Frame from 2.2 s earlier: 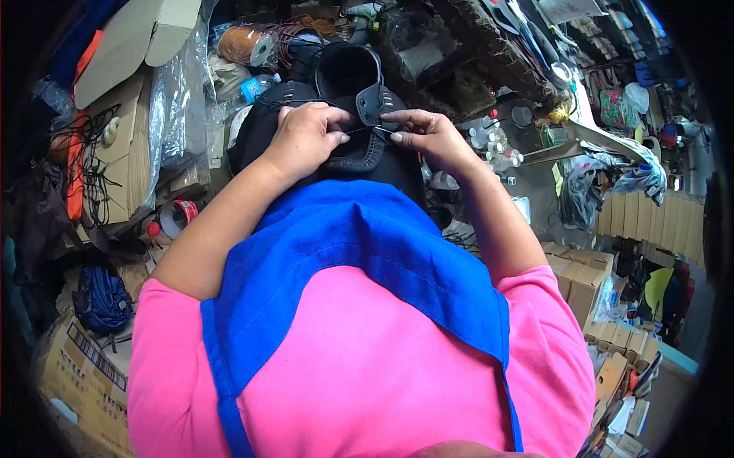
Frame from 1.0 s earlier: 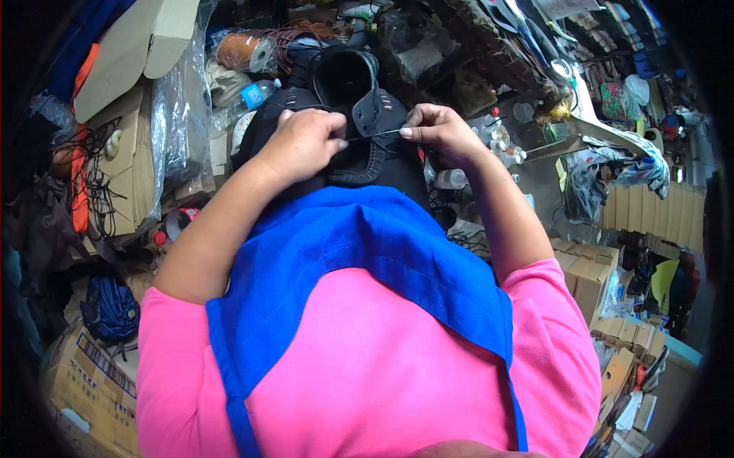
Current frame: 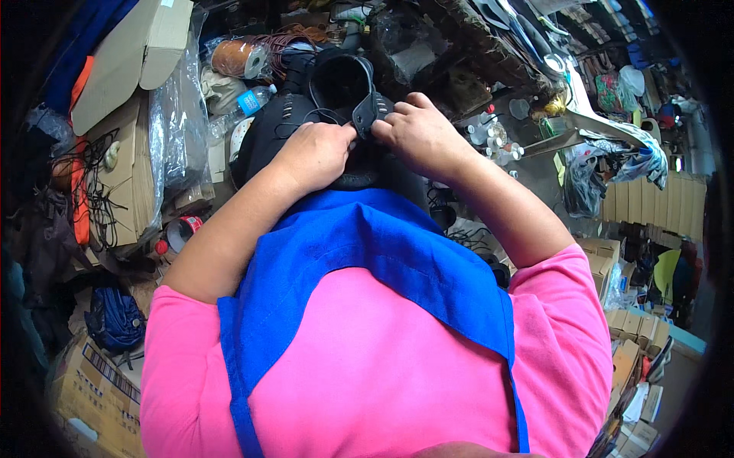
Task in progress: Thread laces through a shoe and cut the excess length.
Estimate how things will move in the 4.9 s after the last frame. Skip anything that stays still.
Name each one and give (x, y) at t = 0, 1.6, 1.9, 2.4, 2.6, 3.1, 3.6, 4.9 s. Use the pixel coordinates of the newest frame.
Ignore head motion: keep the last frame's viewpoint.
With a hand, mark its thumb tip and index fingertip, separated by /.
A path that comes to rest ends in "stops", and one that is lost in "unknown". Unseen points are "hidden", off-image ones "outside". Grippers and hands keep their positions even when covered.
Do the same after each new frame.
thin black lace: (365, 135) (365, 152) (331, 139) (383, 134) (382, 135) (381, 138) (376, 137) (365, 136)
left hand: (345, 147)/(344, 142) (330, 164)/(328, 160) (116, 151)/(118, 146) (358, 128)/(361, 103) (361, 133)/(362, 113) (365, 134)/(367, 123) (359, 137)/(371, 128) (264, 121)/(263, 134)
right hand: (392, 140)/(385, 135) (385, 156)/(395, 152) (495, 168)/(497, 162) (400, 135)/(395, 125) (397, 138)/(392, 129) (393, 141)/(391, 136) (399, 146)/(387, 138) (455, 132)/(445, 130)

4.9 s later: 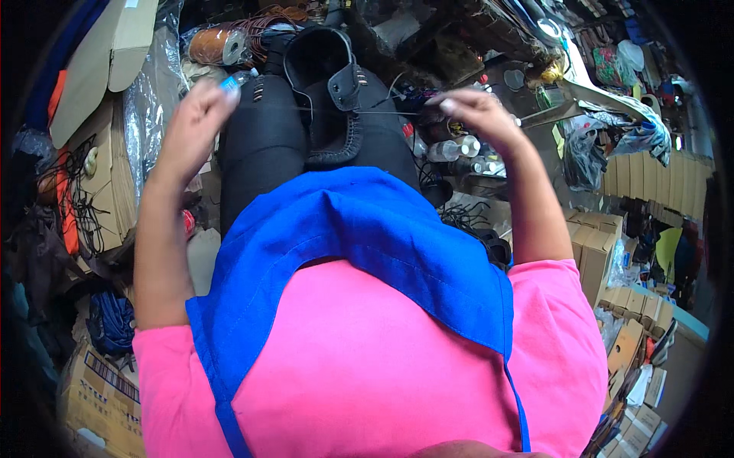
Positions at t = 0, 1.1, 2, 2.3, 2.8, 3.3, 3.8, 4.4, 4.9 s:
thin black lace: (344, 111) (355, 113) (359, 110) (362, 108) (361, 109) (368, 107) (379, 114) (373, 115) (373, 114)
left hand: (235, 107)/(236, 119) (346, 107)/(339, 85) (337, 114)/(333, 101) (318, 116)/(337, 94) (319, 118)/(336, 95) (350, 109)/(351, 93) (353, 104)/(364, 95) (347, 104)/(361, 100) (349, 106)/(361, 101)
right hand: (444, 102)/(433, 100) (364, 122)/(367, 115) (394, 121)/(373, 106) (395, 114)/(374, 104) (390, 113)/(372, 103) (396, 113)/(379, 102) (392, 117)/(384, 109) (386, 116)/(382, 110) (382, 114)/(380, 108)

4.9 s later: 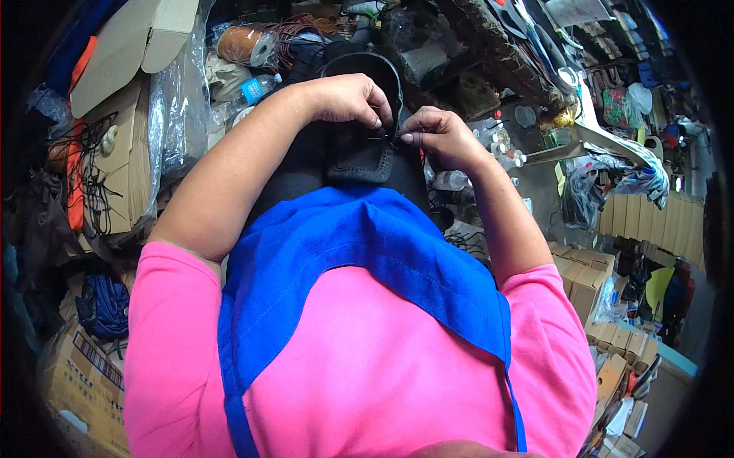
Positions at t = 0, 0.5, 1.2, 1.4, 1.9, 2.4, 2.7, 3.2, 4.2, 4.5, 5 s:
thin black lace: (395, 140) (392, 139) (393, 141) (391, 139) (393, 139) (395, 138) (396, 138) (366, 114) (374, 133) (359, 149) (380, 136)
left hand: (375, 129)/(385, 126) (374, 132)/(383, 125) (374, 131)/(383, 124) (372, 131)/(382, 124) (369, 133)/(384, 122) (373, 132)/(386, 123) (374, 132)/(388, 123) (340, 115)/(364, 101) (357, 142)/(360, 133) (331, 159)/(339, 150) (351, 140)/(361, 136)
right hand: (404, 141)/(402, 135) (401, 141)/(397, 136) (404, 145)/(397, 137) (401, 142)/(396, 136) (402, 142)/(401, 137) (406, 135)/(403, 131) (408, 135)/(403, 132) (406, 139)/(391, 103) (403, 147)/(401, 111) (408, 145)/(402, 129) (408, 137)/(401, 132)

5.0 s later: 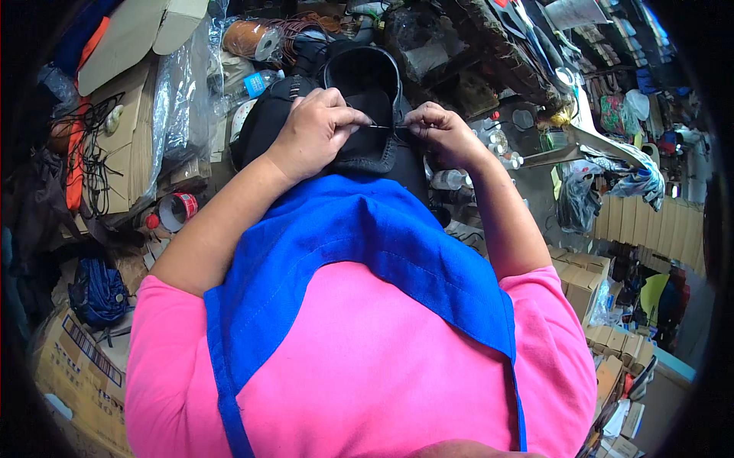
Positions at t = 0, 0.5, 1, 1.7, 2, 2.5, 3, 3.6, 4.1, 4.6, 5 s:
thin black lace: (383, 127) (382, 126) (387, 129) (389, 130) (390, 130) (384, 133) (396, 135) (392, 126) (364, 132) (402, 115) (358, 123)
left hand: (354, 129)/(365, 125) (348, 129)/(363, 122) (361, 136)/(369, 129) (365, 134)/(366, 124) (369, 132)/(369, 120) (367, 131)/(373, 127) (364, 128)/(366, 119) (357, 129)/(361, 123) (323, 136)/(329, 133) (343, 87)/(350, 94) (134, 111)/(140, 115)
right hand: (410, 130)/(403, 125) (410, 128)/(403, 125) (412, 137)/(400, 128) (403, 138)/(398, 129) (398, 137)/(395, 127) (392, 136)/(398, 132) (409, 146)/(408, 140) (416, 121)/(417, 112) (422, 136)/(415, 129) (481, 70)/(460, 69) (562, 153)/(556, 158)

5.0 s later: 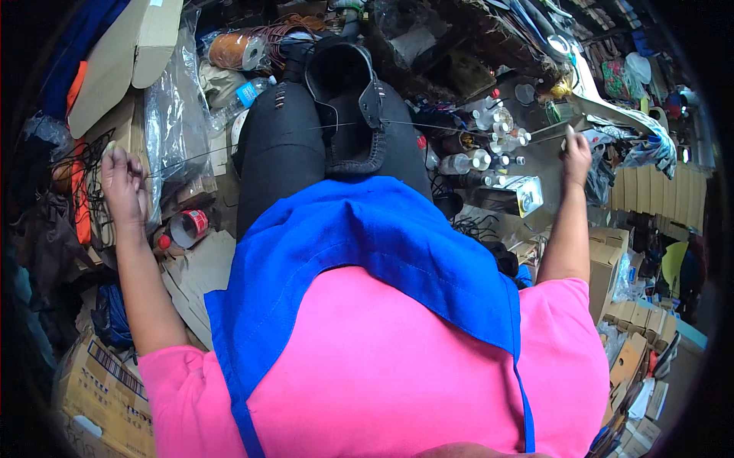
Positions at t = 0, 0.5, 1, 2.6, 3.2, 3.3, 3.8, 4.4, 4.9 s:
thin black lace: (344, 124) (380, 135) (338, 135) (382, 128) (382, 129) (382, 128) (383, 126) (378, 125) (376, 125)
left hand: (128, 146)/(134, 148) (320, 142)/(327, 113) (297, 145)/(274, 152) (325, 144)/(355, 117) (326, 144)/(356, 122) (326, 142)/(356, 121) (329, 140)/(357, 120) (353, 123)/(351, 116) (352, 125)/(351, 118)
right hand: (565, 126)/(560, 131) (394, 142)/(391, 125) (390, 134)/(408, 146) (404, 136)/(394, 124) (401, 138)/(396, 126) (399, 138)/(395, 125) (397, 135)/(397, 123) (408, 135)/(396, 121) (405, 133)/(393, 121)

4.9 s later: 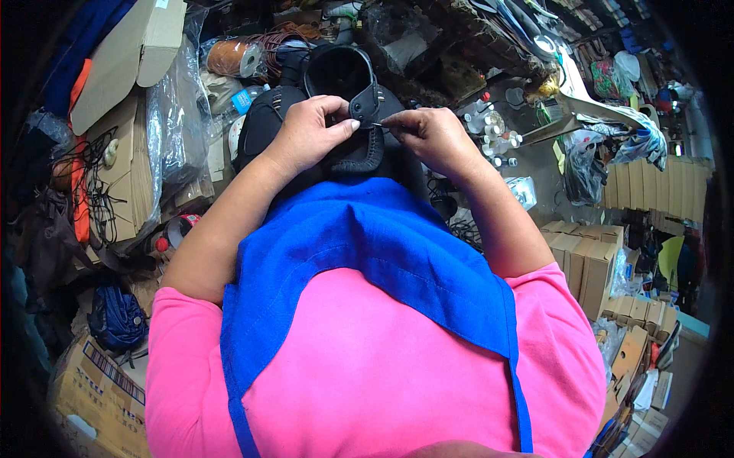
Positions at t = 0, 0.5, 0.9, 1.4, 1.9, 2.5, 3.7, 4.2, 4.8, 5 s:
left hand: (351, 125)/(349, 118) (340, 136)/(370, 119) (348, 125)/(357, 114) (349, 124)/(360, 115) (350, 121)/(359, 113) (352, 123)/(363, 115) (348, 124)/(359, 117) stops
right hand: (401, 132)/(390, 121) (392, 129)/(374, 95) (399, 129)/(396, 107) (401, 128)/(398, 106) (406, 128)/(401, 106) (406, 127)/(399, 105) (394, 131)/(389, 120) stops

